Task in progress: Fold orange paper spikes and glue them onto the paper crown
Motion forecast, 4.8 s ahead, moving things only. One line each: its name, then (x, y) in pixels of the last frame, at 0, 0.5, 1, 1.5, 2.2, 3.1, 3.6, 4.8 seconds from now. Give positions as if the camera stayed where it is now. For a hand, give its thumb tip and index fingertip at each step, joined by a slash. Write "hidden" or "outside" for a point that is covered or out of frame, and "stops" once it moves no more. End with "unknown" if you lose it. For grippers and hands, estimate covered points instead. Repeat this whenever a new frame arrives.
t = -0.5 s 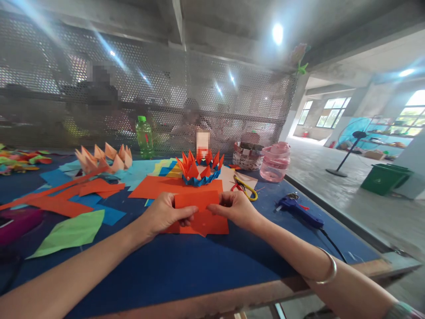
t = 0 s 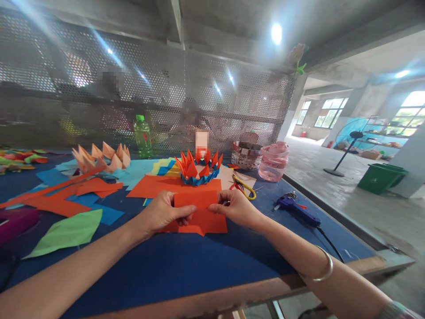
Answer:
orange paper square: (197, 206) (196, 205) (197, 206) (201, 205) (201, 201) (201, 194) stops
left hand: (198, 208)/(192, 215) (197, 207)/(191, 213) (201, 212)/(194, 217) (199, 209)/(191, 214) (197, 207)/(181, 210) (191, 191)/(187, 202) (194, 195)/(196, 200) (199, 208)/(201, 196)
right hand: (205, 209)/(220, 211) (210, 204)/(219, 210) (203, 212)/(199, 208) (205, 209)/(202, 207) (207, 205)/(208, 206) (212, 195)/(223, 202) (211, 198)/(222, 203) (200, 221)/(199, 219)

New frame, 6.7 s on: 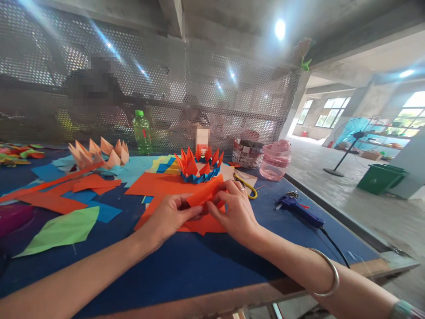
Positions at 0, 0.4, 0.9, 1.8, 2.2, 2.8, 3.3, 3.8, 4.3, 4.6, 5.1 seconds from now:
left hand: (210, 208)/(207, 204) (209, 208)/(207, 202) (205, 204)/(204, 197) (206, 204)/(203, 198) (207, 202)/(203, 202) (205, 200)/(197, 206) (208, 201)/(199, 214) (207, 206)/(203, 206) (193, 202)/(209, 194) (203, 204)/(204, 204) (204, 201)/(199, 199)
right hand: (209, 201)/(213, 208) (208, 201)/(214, 207) (208, 199)/(227, 176) (203, 204)/(204, 204) (203, 203)/(202, 206) (209, 197)/(215, 207) (204, 202)/(207, 208) (207, 199)/(212, 209) (210, 196)/(214, 205) (208, 200)/(210, 208) (204, 208)/(208, 210)

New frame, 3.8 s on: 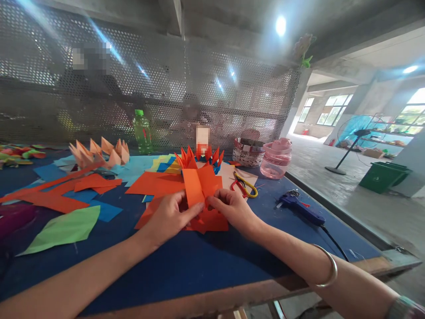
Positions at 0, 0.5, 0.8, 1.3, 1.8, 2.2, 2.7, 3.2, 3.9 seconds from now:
left hand: (207, 204)/(203, 205) (193, 200)/(208, 192) (203, 203)/(204, 203) (203, 199)/(199, 198) (204, 200)/(199, 200) (204, 202)/(197, 194) (205, 201)/(195, 175) (203, 200)/(198, 186) (206, 207)/(202, 195)
right hand: (206, 198)/(212, 208) (210, 194)/(214, 204) (207, 198)/(210, 206) (203, 206)/(208, 209) (199, 208)/(202, 214) (198, 212)/(201, 220) (199, 211)/(202, 217) (198, 216)/(204, 222) (198, 215)/(201, 222)

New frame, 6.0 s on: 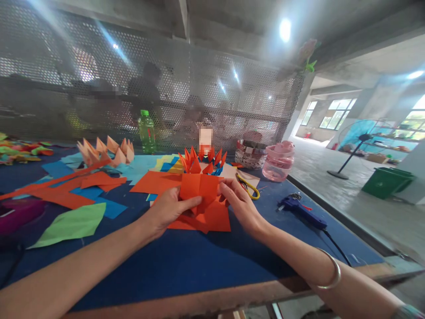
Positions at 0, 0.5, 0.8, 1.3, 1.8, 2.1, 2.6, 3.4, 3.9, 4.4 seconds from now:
left hand: (207, 198)/(203, 200) (199, 189)/(196, 191) (199, 188)/(196, 191) (198, 186)/(198, 186) (203, 196)/(203, 196) (204, 201)/(203, 199) (207, 199)/(200, 200) (210, 202)/(208, 193) (208, 198)/(205, 190) (207, 199)/(205, 193)
right hand: (221, 184)/(218, 187) (219, 198)/(216, 184) (215, 203)/(206, 195) (206, 210)/(203, 206) (204, 214)/(200, 206) (206, 212)/(203, 209) (210, 204)/(215, 208) (212, 203)/(218, 208) (207, 206)/(217, 183) (209, 202)/(216, 183)

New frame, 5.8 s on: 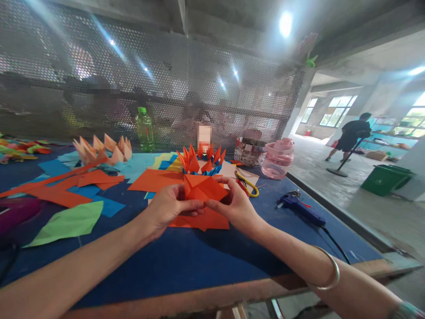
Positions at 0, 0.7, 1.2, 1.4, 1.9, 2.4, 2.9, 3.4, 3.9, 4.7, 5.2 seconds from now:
left hand: (210, 202)/(204, 194) (205, 198)/(200, 192) (207, 197)/(206, 190) (207, 197)/(206, 195) (202, 195)/(200, 199) (201, 193)/(198, 196) (205, 195)/(199, 200) (210, 202)/(207, 198) (211, 204)/(209, 201) (211, 203)/(207, 204) (210, 201)/(207, 203)
right hand: (205, 202)/(214, 183) (207, 198)/(215, 182) (205, 203)/(213, 184) (205, 206)/(210, 185) (214, 200)/(206, 200) (209, 204)/(201, 197) (207, 201)/(211, 202) (209, 198)/(215, 201) (210, 197)/(217, 202) (207, 202)/(219, 176) (210, 197)/(220, 174)

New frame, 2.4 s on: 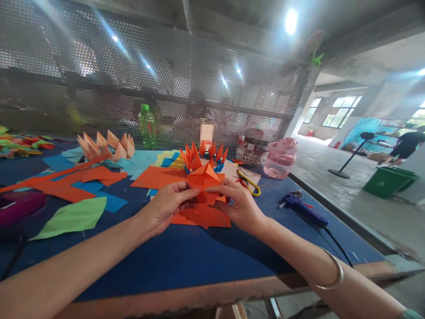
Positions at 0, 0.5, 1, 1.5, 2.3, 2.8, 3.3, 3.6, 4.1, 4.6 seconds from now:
left hand: (204, 191)/(200, 193) (207, 193)/(202, 198) (213, 200)/(210, 195) (213, 202)/(211, 199) (213, 201)/(210, 202) (212, 199)/(209, 201) (212, 200)/(207, 203) (213, 202)/(210, 207) (217, 205)/(208, 209) (214, 205)/(211, 211)
right hand: (211, 202)/(203, 195) (209, 199)/(213, 200) (211, 196)/(218, 199) (212, 195)/(219, 200) (210, 199)/(222, 175) (213, 195)/(223, 172) (215, 191)/(219, 174) (209, 198)/(218, 176) stops

